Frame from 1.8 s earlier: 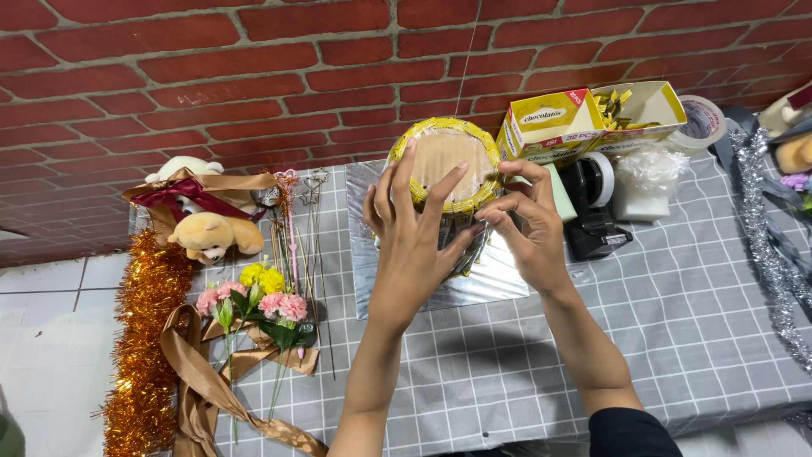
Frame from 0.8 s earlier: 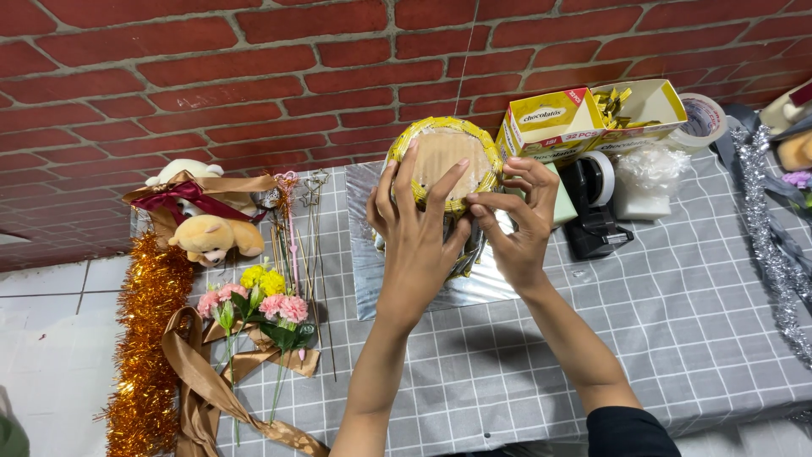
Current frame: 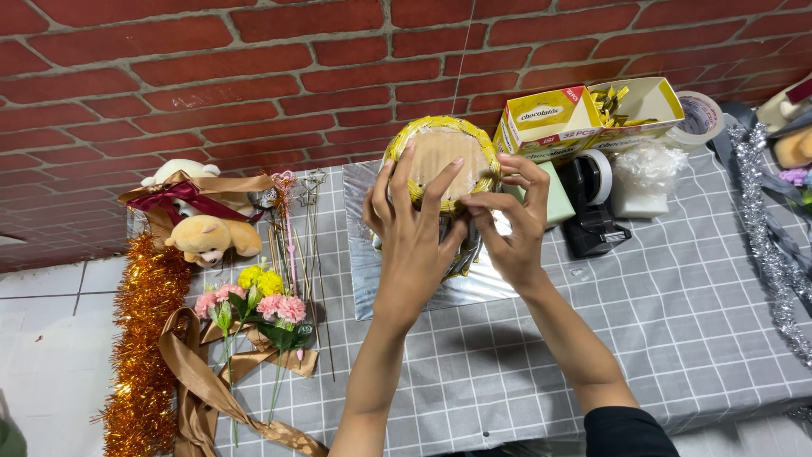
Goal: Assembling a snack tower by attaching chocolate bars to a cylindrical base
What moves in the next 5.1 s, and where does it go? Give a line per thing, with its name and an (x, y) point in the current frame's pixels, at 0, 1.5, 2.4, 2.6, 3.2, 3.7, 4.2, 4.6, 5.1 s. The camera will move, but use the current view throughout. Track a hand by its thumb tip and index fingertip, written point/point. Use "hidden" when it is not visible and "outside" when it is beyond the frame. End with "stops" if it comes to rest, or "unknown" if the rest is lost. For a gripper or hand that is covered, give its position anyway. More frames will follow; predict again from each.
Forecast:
strip of clear tape: hidden hidden (614, 230) (617, 234) (567, 221) (500, 178) (496, 174) (493, 177) hidden
left hand: (464, 216)/(458, 164) (478, 225)/(479, 195) (480, 225)/(465, 183) (480, 224)/(464, 183) (484, 214)/(490, 185) (482, 215)/(478, 173) (479, 215)/(482, 180) stops
right hand: (471, 201)/(467, 200) (618, 218)/(617, 215) (622, 245)/(612, 251) (623, 247)/(617, 253) (578, 221)/(568, 202) (500, 194)/(506, 149) (494, 190)/(505, 148) (493, 192)/(508, 151) (492, 204)/(518, 160)

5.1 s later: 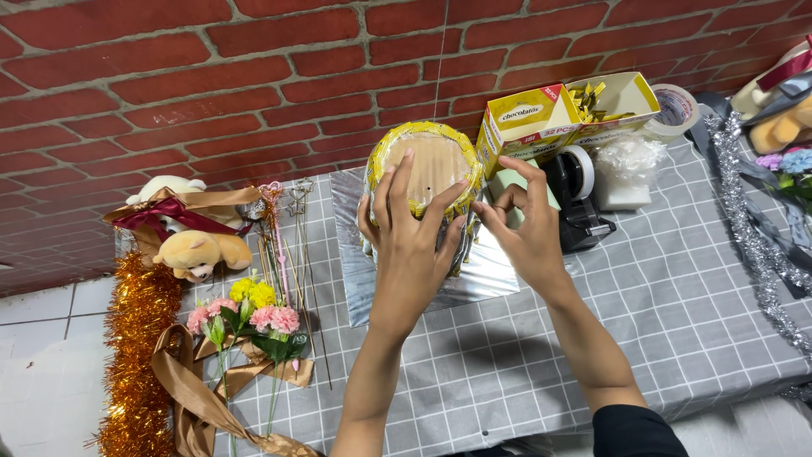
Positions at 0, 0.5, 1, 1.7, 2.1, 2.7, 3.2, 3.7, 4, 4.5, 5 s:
strip of clear tape: hidden hidden (596, 209) (601, 224) (601, 225) (604, 230) (508, 185) (476, 159) (474, 159) (474, 166) hidden
right hand: (478, 203)/(500, 159) (583, 211)/(586, 192) (606, 214)/(598, 220) (606, 240)/(605, 248) (604, 241)/(611, 249) (641, 223)/(637, 223) (519, 199)/(511, 153) (477, 178)/(477, 138) (475, 178)/(473, 141) (473, 183)/(482, 153) (529, 205)/(527, 189)

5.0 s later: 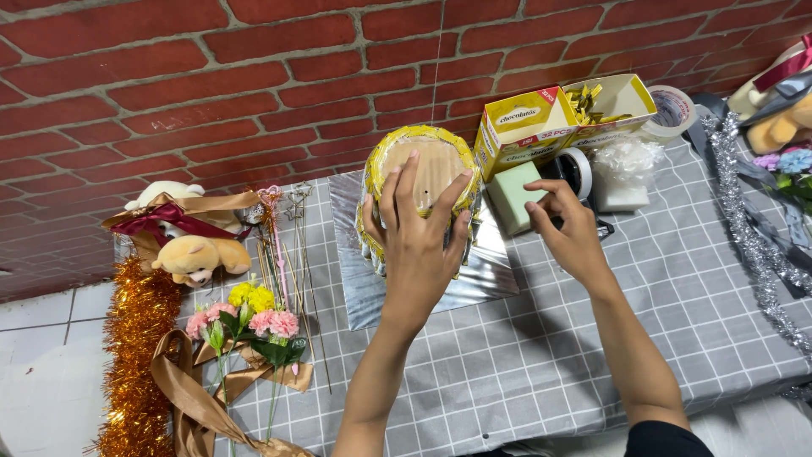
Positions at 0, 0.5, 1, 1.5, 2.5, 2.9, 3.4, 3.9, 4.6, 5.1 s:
strip of clear tape: hidden hidden (600, 222) (600, 227) (508, 151) (481, 141) (474, 149) (471, 157) hidden hidden
left hand: (464, 209)/(466, 179) (469, 208)/(469, 181) (471, 208)/(471, 183) (471, 207)/(472, 182) (474, 200)/(462, 169) (477, 200)/(469, 160) (474, 198)/(466, 171) (471, 197)/(462, 174) (476, 197)/(454, 175) (478, 197)/(456, 174)
right hand: (529, 206)/(528, 190) (599, 221)/(597, 220) (611, 228)/(605, 237) (607, 237)/(605, 247) (516, 166)/(506, 135) (487, 158)/(480, 127) (477, 164)/(471, 141) (478, 165)/(470, 151) (603, 218)/(607, 203) (605, 219)/(598, 230)

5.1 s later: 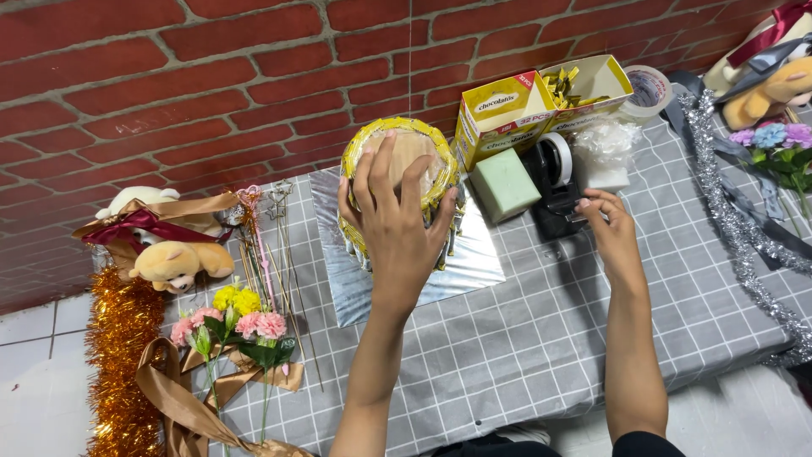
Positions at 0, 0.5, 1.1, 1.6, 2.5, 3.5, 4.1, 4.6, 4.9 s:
strip of clear tape: (576, 197) (579, 212) (580, 215) (602, 221) (471, 216) (427, 189) (433, 190) hidden hidden
left hand: (451, 185)/(428, 163) (453, 185)/(428, 163) (453, 184)/(429, 163) (452, 185)/(430, 163) (445, 194)/(431, 168) (430, 195)/(421, 198) (427, 194)/(418, 199) (410, 194)/(405, 199) (421, 193)/(420, 185)
right hand: (583, 201)/(577, 213) (586, 223)/(579, 230) (588, 223)/(584, 228) (631, 212)/(625, 217) (487, 206)/(478, 210) (447, 196)/(432, 180) (442, 201)/(439, 160) (434, 219)/(434, 178) (459, 181)/(456, 182)

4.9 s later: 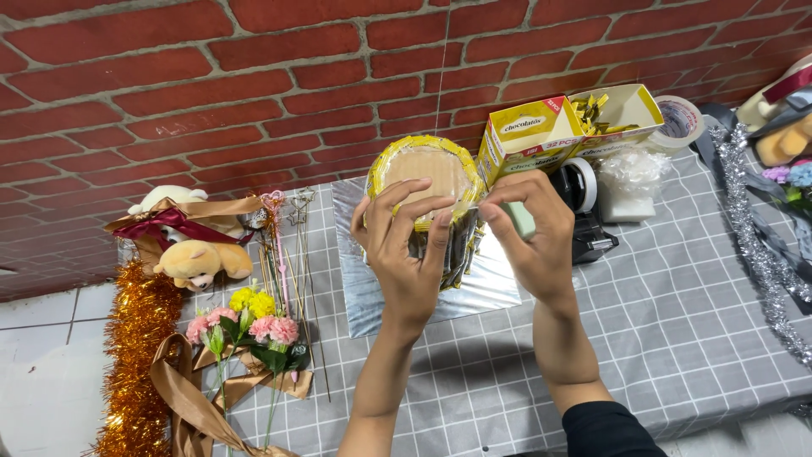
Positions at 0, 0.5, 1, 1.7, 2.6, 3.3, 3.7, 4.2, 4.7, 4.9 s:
strip of clear tape: hidden hidden hidden hidden hidden hidden (593, 223) (604, 233) stops
left hand: (451, 211)/(449, 202) (448, 192)/(442, 169) (449, 183)/(452, 165) (452, 191)/(456, 171) (447, 191)/(447, 173) (423, 200)/(430, 171) (437, 206)/(435, 186) stops
right hand: (488, 201)/(485, 201) (485, 146)/(487, 159) (476, 147)/(479, 163) (469, 150)/(475, 163) (460, 157)/(470, 158) (562, 196)/(563, 188) (603, 226)/(594, 228) (616, 237)/(604, 248) (611, 247)/(603, 256) (614, 251)/(609, 259)

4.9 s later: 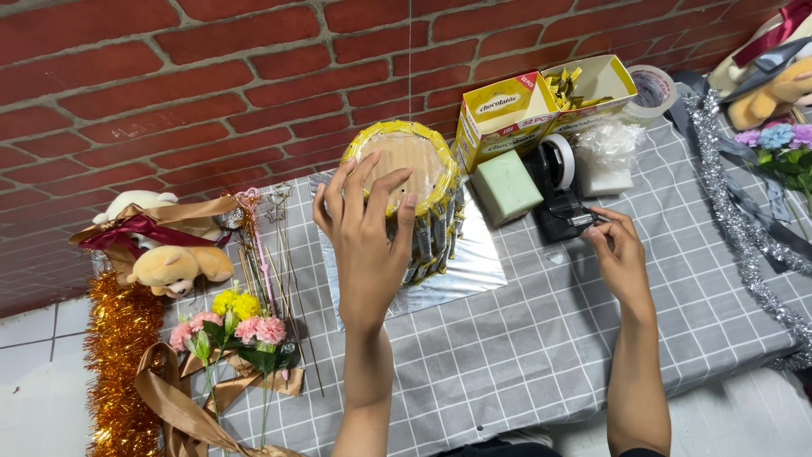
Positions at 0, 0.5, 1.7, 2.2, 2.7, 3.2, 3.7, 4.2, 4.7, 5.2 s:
strip of clear tape: (582, 217) (562, 193) (421, 130) (420, 128) (414, 136) (410, 126) (412, 131) (413, 134) hidden hidden
left hand: (413, 194)/(408, 176) (399, 179)/(401, 162) (398, 183)/(407, 147) (402, 183)/(406, 147) (406, 181)/(405, 145) (402, 153)/(400, 127) (412, 154)/(409, 141) (418, 157)/(410, 151) stops
right hand: (592, 227)/(588, 236) (618, 195)/(564, 177) (492, 136)/(423, 116) (491, 147)/(457, 95) (496, 143)/(420, 124) (492, 142)/(419, 121) (487, 154)/(419, 120) (487, 154)/(420, 124) (519, 127)/(429, 118) (497, 126)/(417, 128)

